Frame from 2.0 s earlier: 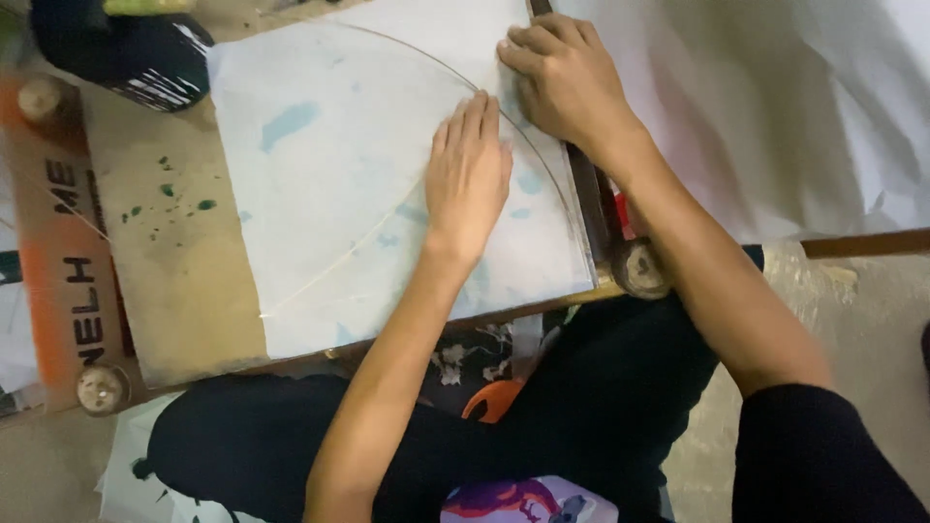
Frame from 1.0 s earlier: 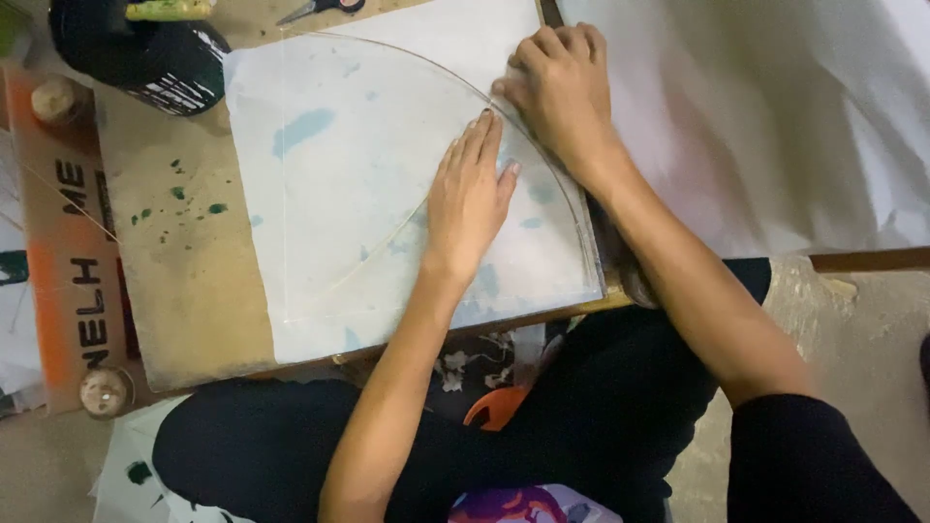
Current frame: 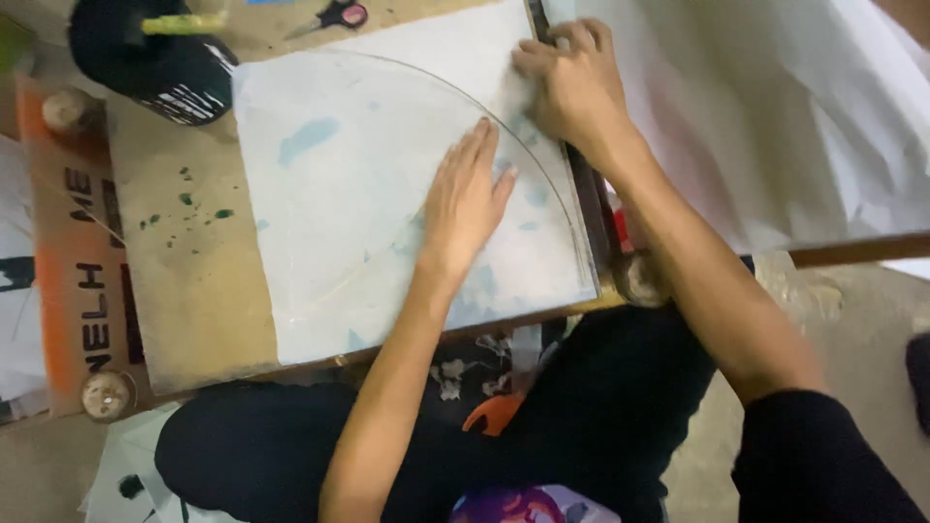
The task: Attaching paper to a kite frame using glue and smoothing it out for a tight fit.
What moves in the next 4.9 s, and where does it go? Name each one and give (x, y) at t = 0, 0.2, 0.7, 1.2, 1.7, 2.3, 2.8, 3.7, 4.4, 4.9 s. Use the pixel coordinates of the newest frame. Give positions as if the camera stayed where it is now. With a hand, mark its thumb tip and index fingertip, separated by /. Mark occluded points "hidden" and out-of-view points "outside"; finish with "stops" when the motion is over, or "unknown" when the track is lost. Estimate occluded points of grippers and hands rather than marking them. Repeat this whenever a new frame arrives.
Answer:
left hand: (513, 172)/(492, 125) (512, 169)/(495, 126) (506, 179)/(489, 139) (507, 190)/(480, 150) (498, 197)/(473, 157) (475, 230)/(449, 194) (466, 237)/(440, 204) (423, 277)/(398, 251) (413, 304)/(385, 270) (416, 320)/(370, 279)
right hand: (547, 92)/(529, 74) (548, 97)/(530, 81) (531, 88)/(524, 88) (477, 128)/(508, 78) (480, 139)/(470, 132) (470, 147)/(464, 136) (453, 187)/(443, 182) (441, 216)/(422, 204) (421, 237)/(413, 235) (421, 235)/(405, 233)

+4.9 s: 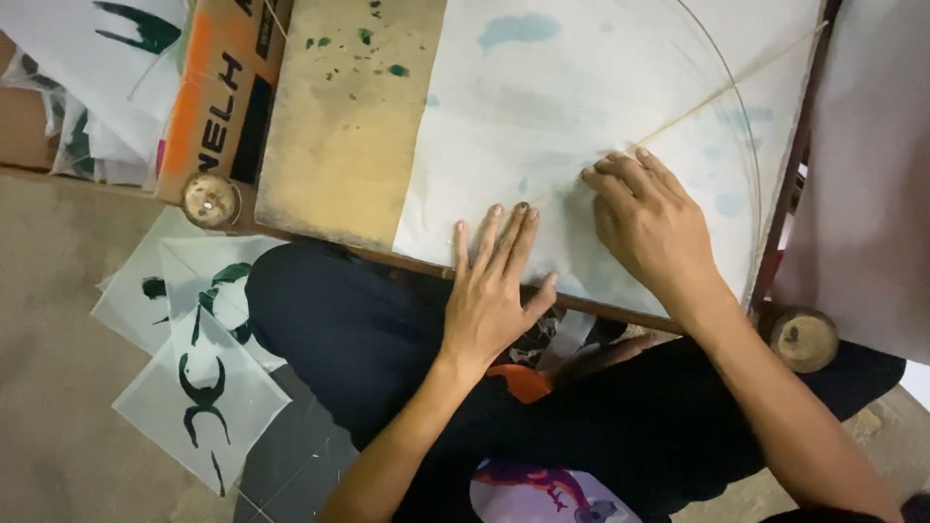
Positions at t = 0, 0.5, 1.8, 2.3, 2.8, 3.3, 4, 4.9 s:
left hand: (558, 275)/(537, 213) (536, 271)/(521, 213) (557, 256)/(551, 205) (560, 252)/(551, 212) (551, 229)/(551, 194) (723, 15)/outside outside outside
right hand: (603, 191)/(589, 182) (551, 233)/(535, 206) (750, 124)/(734, 107) outside outside outside outside outside

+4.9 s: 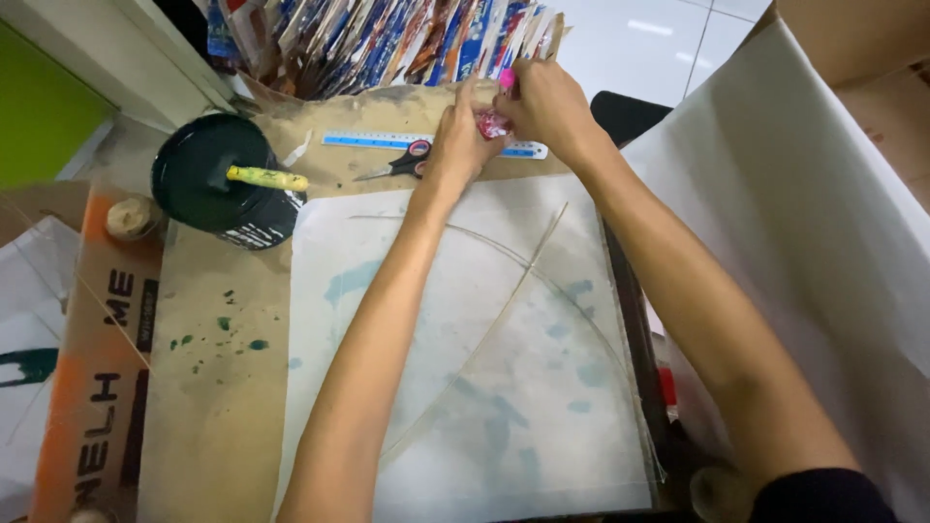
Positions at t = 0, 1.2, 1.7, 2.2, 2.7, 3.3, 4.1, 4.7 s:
bowed bamboo kite frame with string: (529, 266) (529, 266) (538, 272) (544, 271) hidden outside outside (347, 507)
pink glue stick: (506, 84) (612, 146) (648, 212) (686, 238) (739, 291) (489, 331) (694, 456) (422, 482)
small round red container: (491, 125) (503, 136) (500, 148) stops
white kite paper sheet: (465, 337) (465, 337) (465, 337) (465, 337) (539, 436) (448, 338) stops
left hand: (515, 140)/(475, 71) (502, 154)/(494, 90) (565, 235)/(548, 231) (565, 248)/(560, 242) unknown
right hand: (509, 100)/(524, 102) (598, 150)/(606, 150) (673, 211)/(657, 223) (733, 244)/(718, 267) (826, 367)/(770, 365) (479, 367)/(471, 367) outside outside

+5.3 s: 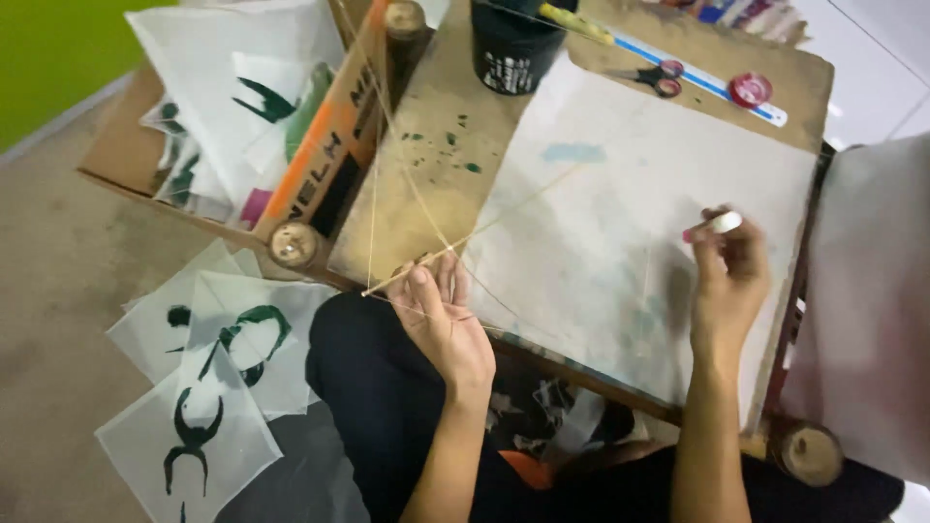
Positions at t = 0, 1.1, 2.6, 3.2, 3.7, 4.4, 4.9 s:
bowed bamboo kite frame with string: (449, 248) outside (93, 308) hidden outside outside hidden
pink glue stick: (712, 227) (652, 217) stops
left hand: (420, 277)/(420, 271) (286, 408)/(275, 416) (149, 318)/(117, 293) outside outside outside outside
right hand: (695, 234)/(724, 211) (291, 385)/(283, 369) (206, 292)/(246, 258) outside outside outside outside

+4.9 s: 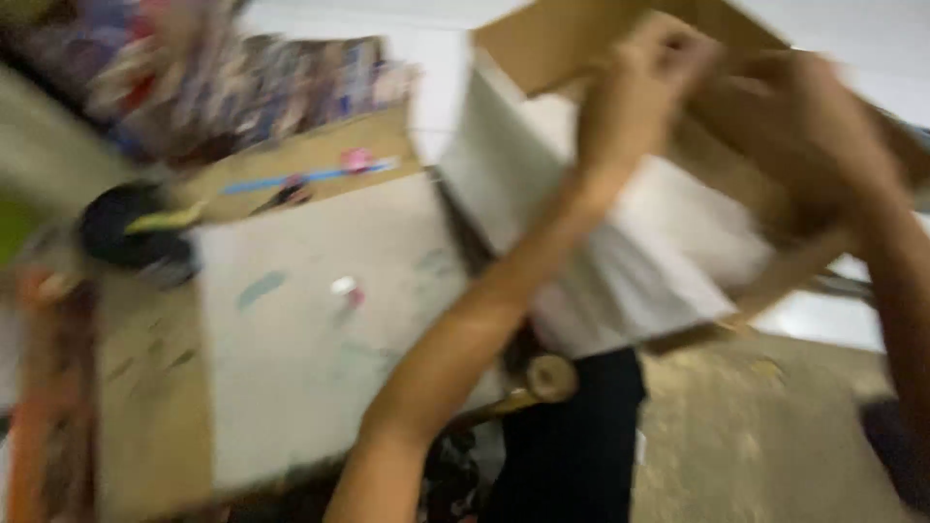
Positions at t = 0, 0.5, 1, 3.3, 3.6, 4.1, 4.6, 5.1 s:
straight bamboo cross frame: hidden hidden hidden (62, 147) (193, 129) (108, 108) (146, 258) (248, 266)
pink glue stick: (349, 292) (349, 292) (360, 275) hidden hidden (336, 290) stops
left hand: (711, 44)/(701, 45) (316, 313)/(324, 289) (127, 389)/(129, 380) unknown
right hand: (736, 103)/(761, 126) (464, 275)/(461, 267) (324, 303)/(339, 276) (107, 281)/(128, 337) (257, 270)/(274, 317) (303, 378)/(328, 405) (366, 423)/(358, 419) (296, 385)/(293, 379)

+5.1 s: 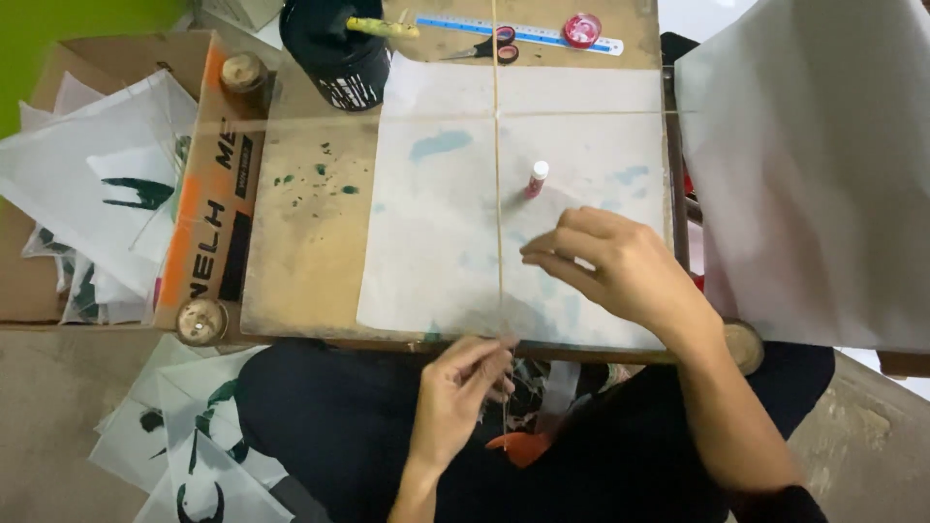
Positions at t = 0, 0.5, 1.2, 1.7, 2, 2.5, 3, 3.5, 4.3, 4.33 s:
straight bamboo cross frame: (497, 115) (508, 144) (512, 98) (487, 110) (475, 97) (479, 13) outside outside outside outside
left hand: (505, 361)/(516, 341) (508, 372)/(521, 356) (512, 107)/(514, 115) (487, 118)/(493, 124) (485, 128)/(488, 113) (477, 47)/(487, 29) (487, 39)/(491, 16) (484, 6)/outside (469, 19)/outside (468, 21)/outside
right hand: (533, 262)/(530, 254) (518, 188)/(508, 184) (519, 150)/(512, 149) (507, 124)/(513, 125) (502, 124)/(494, 120) (508, 40)/(495, 28) (514, 13)/(507, 9) outside outside outside

